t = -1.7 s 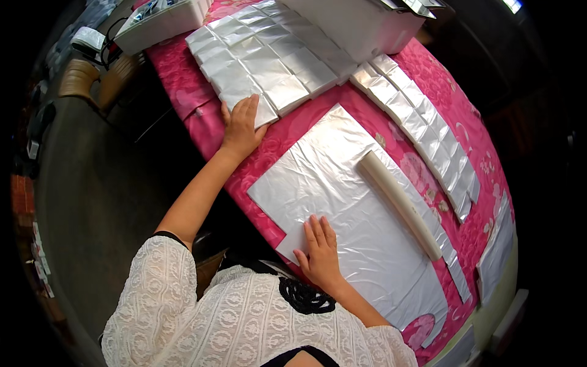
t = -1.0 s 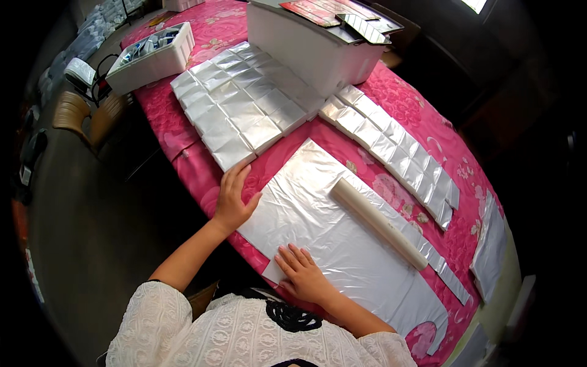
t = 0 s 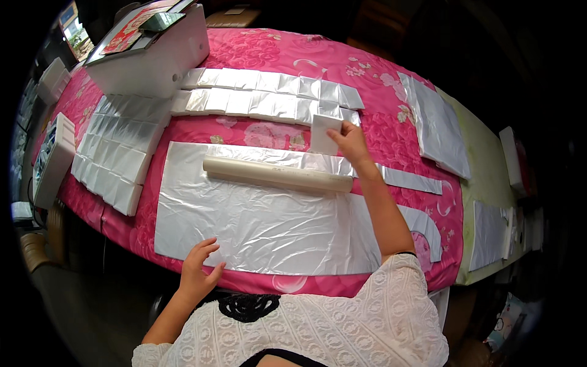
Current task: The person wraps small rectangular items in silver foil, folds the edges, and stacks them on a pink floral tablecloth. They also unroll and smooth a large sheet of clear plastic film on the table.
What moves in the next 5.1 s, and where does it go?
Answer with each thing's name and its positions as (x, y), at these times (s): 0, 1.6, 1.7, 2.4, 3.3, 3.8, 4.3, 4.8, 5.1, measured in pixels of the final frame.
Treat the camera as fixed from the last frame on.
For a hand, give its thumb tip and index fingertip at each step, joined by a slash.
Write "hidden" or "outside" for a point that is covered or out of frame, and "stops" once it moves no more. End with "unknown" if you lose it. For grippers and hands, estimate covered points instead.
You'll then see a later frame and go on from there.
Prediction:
stack of folded silvery bags: (350, 117) (253, 232) (254, 232) (155, 124) (164, 108) stops
stack of folded silvery bags: (351, 97) (351, 97) (351, 97) (351, 97) (351, 97) (351, 97) (354, 95) (247, 199) (249, 220)
left hand: (223, 266)/(217, 248) (253, 240)/(244, 223) (252, 239)/(245, 222) (148, 124)/(153, 121) (161, 105)/(155, 98) (147, 157)/(143, 138) (177, 180)/(176, 154) (256, 222)/(237, 189) (262, 232)/(240, 207)
right hand: (328, 131)/(327, 128) (261, 240)/(256, 223) (261, 239)/(256, 223) (162, 135)/(166, 131) (164, 117)/(170, 118) (370, 100)/(375, 101) (351, 97)/(355, 98) (249, 211)/(255, 192) (255, 228)/(252, 204)

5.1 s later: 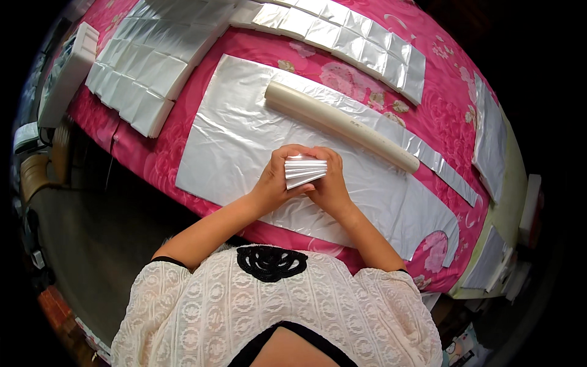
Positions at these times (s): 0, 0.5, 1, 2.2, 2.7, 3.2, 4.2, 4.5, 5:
stack of folded silvery bags: (305, 172) (262, 144) (190, 47) (188, 42) stops
stack of folded silvery bags: (413, 89) (413, 89) (413, 89) (413, 89) (418, 85) (309, 163) (243, 143) (204, 87) (185, 9)
stack of folded silvery bags: (416, 62) (416, 62) (416, 62) (416, 62) (416, 62) (416, 62) (408, 62) (429, 65) (253, 121)
left hand: (313, 188)/(297, 154) (254, 157)/(247, 134) (181, 43)/(184, 38) (174, 70)/(172, 43) (235, 103)/(240, 66) (304, 174)/(305, 145) (247, 154)/(248, 140) (198, 102)/(198, 85) (181, 10)/(184, 7)
right hand: (301, 179)/(309, 153) (261, 162)/(263, 141) (200, 47)/(220, 44) (415, 81)/(425, 83) (413, 84)/(414, 85) (306, 168)/(312, 151) (405, 60)/(408, 67) (428, 60)/(427, 63) (257, 115)/(252, 110)

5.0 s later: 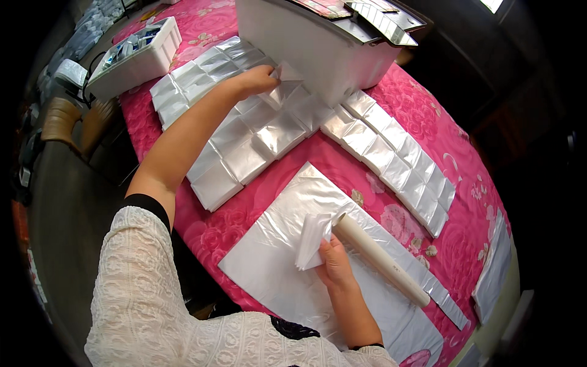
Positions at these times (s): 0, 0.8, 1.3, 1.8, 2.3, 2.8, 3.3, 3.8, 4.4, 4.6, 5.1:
stack of folded silvery bags: (315, 240) (311, 183) (249, 107) (257, 114) hidden hidden hidden hidden (257, 113) stops
left hand: (278, 84)/(279, 80) (289, 116)/(291, 107) (247, 107)/(255, 99) (262, 102)/(261, 86) (281, 101)/(276, 88) (283, 131)/(264, 97) (287, 151)/(269, 105) unknown
right hand: (323, 241)/(314, 228) (314, 182)/(315, 173) (304, 135)/(321, 131) (298, 127)/(316, 125) unknown

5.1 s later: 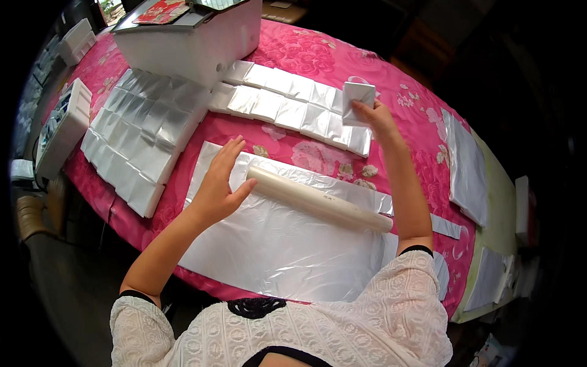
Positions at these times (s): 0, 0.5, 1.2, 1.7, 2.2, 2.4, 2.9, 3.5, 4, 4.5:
stack of folded silvery bags: (358, 104) (255, 196) (150, 88) (161, 87) stops
stack of folded silvery bags: (360, 140) (360, 140) (371, 142) (373, 145) (380, 124) (211, 143) (125, 115) (145, 110) (139, 116) (139, 116)
left hand: (251, 182)/(243, 142) (244, 190)/(255, 182) (152, 84)/(153, 83) (167, 83)/(162, 81) (156, 87)/(158, 79) (176, 139)/(186, 121) (133, 106)/(135, 103) (152, 90)/(150, 92) (155, 87)/(159, 84) (165, 115)/(159, 96)
right hand: (352, 104)/(351, 102) (351, 144)/(360, 140) (377, 141)/(380, 146) (378, 144)/(380, 147) (387, 126)/(387, 121) (236, 139)/(252, 116) (199, 132)/(220, 121) (198, 115)/(215, 109) (194, 114)/(214, 108) unknown

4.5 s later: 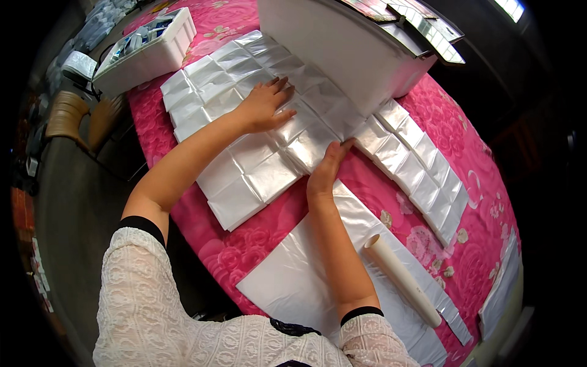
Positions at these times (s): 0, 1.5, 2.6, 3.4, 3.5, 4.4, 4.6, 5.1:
stack of folded silvery bags: (445, 228) (445, 228) (445, 228) (446, 222) (445, 223) (390, 290) (363, 297) (351, 286)
black smartphone: (428, 36) (422, 27) (300, 95) (306, 109) stops
left hand: (292, 114)/(291, 86) (216, 160)/(217, 118) (219, 151)/(214, 112) (213, 192)/(212, 155) (216, 195)/(216, 158) (368, 312)/(373, 262) (359, 315)/(364, 272) (342, 294)/(350, 278)

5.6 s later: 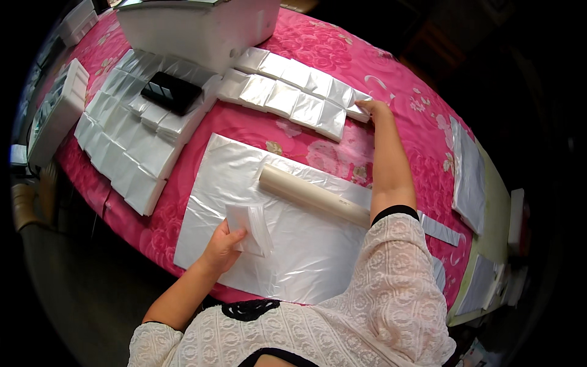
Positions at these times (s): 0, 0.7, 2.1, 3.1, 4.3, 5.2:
stack of folded silvery bags: (249, 228) (225, 249) (148, 130) (136, 137) (132, 140) (132, 140)
stack of folded silvery bags: (360, 106) (281, 228) (160, 172) (160, 156) (151, 156) (151, 156)
stack of folded silvery bags: (331, 120) (331, 120) (331, 120) (331, 120) (341, 120) (272, 199)
left hand: (242, 230)/(248, 215) (230, 238)/(231, 220) (151, 133)/(144, 122) (151, 155)/(140, 127) (149, 187)/(140, 153) (260, 215)/(256, 181)
right hand: (356, 95)/(361, 104) (281, 223)/(284, 210) (164, 165)/(172, 158) (180, 143)/(196, 142) (342, 113)/(351, 113) (270, 208)/(272, 194)

